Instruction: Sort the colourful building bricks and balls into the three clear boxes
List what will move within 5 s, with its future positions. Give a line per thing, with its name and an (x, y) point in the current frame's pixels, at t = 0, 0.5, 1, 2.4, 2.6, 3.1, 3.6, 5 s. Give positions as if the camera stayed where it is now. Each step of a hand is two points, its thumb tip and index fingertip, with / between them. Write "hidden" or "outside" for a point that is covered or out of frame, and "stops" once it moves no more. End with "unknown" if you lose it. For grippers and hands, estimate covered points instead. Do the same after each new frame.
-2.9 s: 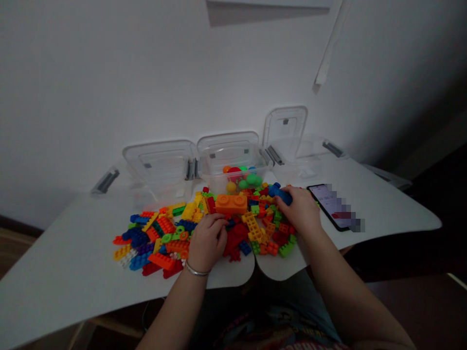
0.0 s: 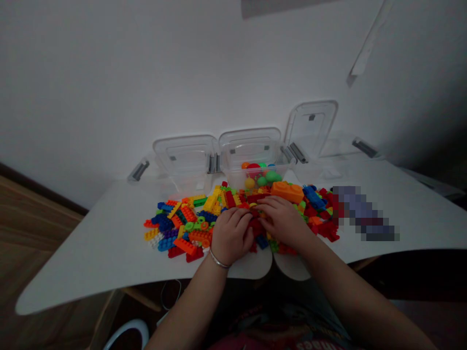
large orange brick: (287, 192) (287, 191) (289, 188) (344, 137) (342, 134) (312, 155) (305, 172) (305, 172)
large red car-base brick: (255, 227) (255, 227) (255, 227) (255, 227) (255, 227) (255, 227) (257, 225) (253, 212)
left hand: (249, 226)/(254, 217) (247, 224)/(252, 220) (245, 224)/(250, 218) (247, 225)/(252, 213) (248, 225)/(253, 217) (245, 225)/(252, 217) (249, 228)/(251, 217) (248, 223)/(246, 205)
right hand: (261, 217)/(253, 208) (289, 201)/(291, 183) (293, 194)/(296, 182) (342, 150)/(363, 138) (340, 145)/(358, 138) (308, 160)/(319, 160) (320, 146)/(321, 151) (263, 215)/(258, 201)

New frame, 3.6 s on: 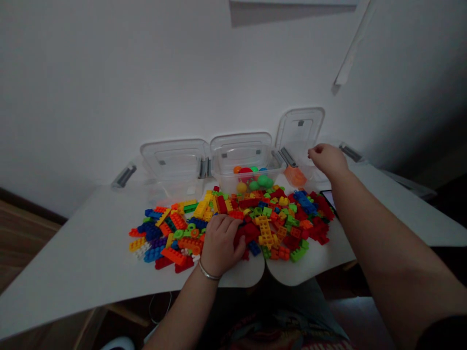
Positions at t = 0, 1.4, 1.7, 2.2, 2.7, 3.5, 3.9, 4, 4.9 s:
large red car-base brick: (249, 232) (244, 219) (247, 215) (247, 214) (237, 207) (166, 155) (170, 166) (171, 167) (180, 191)
left hand: (242, 235)/(243, 223) (241, 230)/(238, 211) (239, 228)/(238, 209) (241, 228)/(239, 208) (235, 220)/(228, 204) (169, 164)/(159, 153) unknown
right hand: (310, 152)/(310, 156) (255, 221)/(250, 206) (258, 216)/(256, 203) (261, 212)/(259, 203) (259, 214)/(255, 200) (268, 217)/(260, 210) (268, 217)/(262, 211) stops

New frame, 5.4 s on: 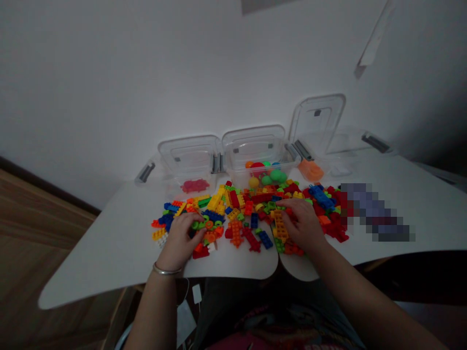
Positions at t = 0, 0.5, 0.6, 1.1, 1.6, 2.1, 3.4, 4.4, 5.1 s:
green wheeled brick: hidden hidden hidden hidden (188, 203) (172, 176) (202, 188) stops
left hand: (204, 228)/(203, 223) (203, 226)/(201, 223) (205, 225)/(203, 222) (208, 223)/(207, 217) (194, 212)/(194, 207) (172, 181)/(169, 176) (193, 182)/(197, 178) (210, 216)/(211, 209) (211, 222)/(216, 207)

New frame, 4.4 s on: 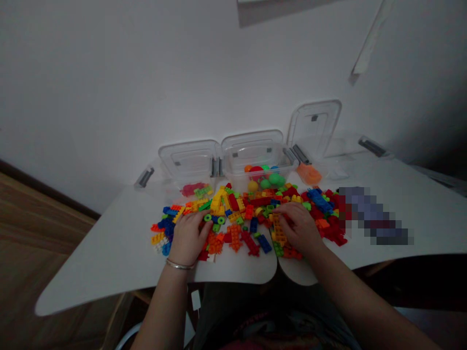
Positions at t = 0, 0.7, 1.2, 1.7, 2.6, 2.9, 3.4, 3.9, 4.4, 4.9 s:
long blue brick with green wheels: (216, 219) (217, 218) (185, 179) (188, 169) (199, 176) stops
orange brick with axles: (215, 243) (215, 243) (215, 243) (215, 243) (215, 243) (215, 243) (213, 242) (213, 236) (208, 226) (197, 194)
left hand: (209, 220)/(210, 212) (211, 226)/(215, 211) (185, 189)/(177, 176) (190, 173)/(190, 166) (192, 181)/(195, 175) (207, 239)/(209, 224) (220, 248)/(216, 226) (221, 239)/(217, 222) (216, 229)/(211, 214) (204, 195)/(200, 185)

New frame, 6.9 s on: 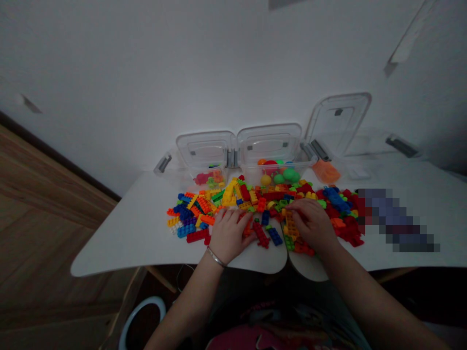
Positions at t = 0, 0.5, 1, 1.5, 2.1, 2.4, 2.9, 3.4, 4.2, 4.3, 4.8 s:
orange brick with axles: (247, 227) (237, 214) (194, 169) (201, 156) (205, 176) stops
dark blue brick with axles: hidden hidden hidden hidden hidden hidden (181, 208) (185, 207) (183, 197) (182, 196) (177, 145)
left hand: (255, 235)/(253, 215) (239, 220)/(239, 201) (198, 171)/(194, 162) (202, 157)/(202, 151) (205, 159)/(207, 159) (196, 160)/(197, 150) (184, 206)/(181, 201) (195, 207)/(187, 199) (189, 199)/(178, 188) (189, 197)/(177, 186) (184, 149)/(171, 135)

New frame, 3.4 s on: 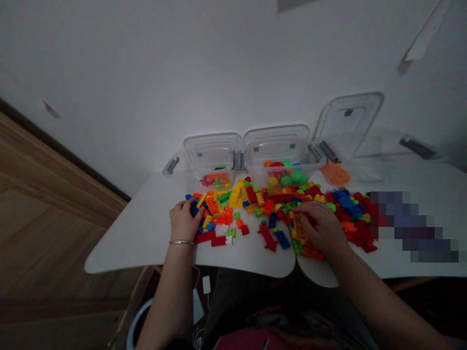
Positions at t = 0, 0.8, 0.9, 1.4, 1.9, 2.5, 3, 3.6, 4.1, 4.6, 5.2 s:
dark blue brick with axles: (193, 208) (191, 198) (191, 197) (186, 147) (204, 152) (196, 186) stops
left hand: (202, 208)/(194, 200) (197, 200)/(186, 188) (197, 198)/(185, 187) (192, 151)/(180, 138) (210, 156)/(203, 154) (212, 162)/(209, 159) (252, 200)/(254, 190) (261, 211)/(263, 203) (265, 210)/(267, 195) (264, 209)/(263, 201) (265, 209)/(265, 199)
right hand: (301, 214)/(294, 214) (301, 215)/(293, 213) (300, 214)/(293, 214) (301, 214)/(294, 213) (302, 213)/(294, 213) (302, 213)/(295, 213) (306, 212)/(299, 200) (310, 211)/(308, 195) (309, 211)/(306, 195) (307, 211)/(298, 203) (306, 211)/(297, 205)

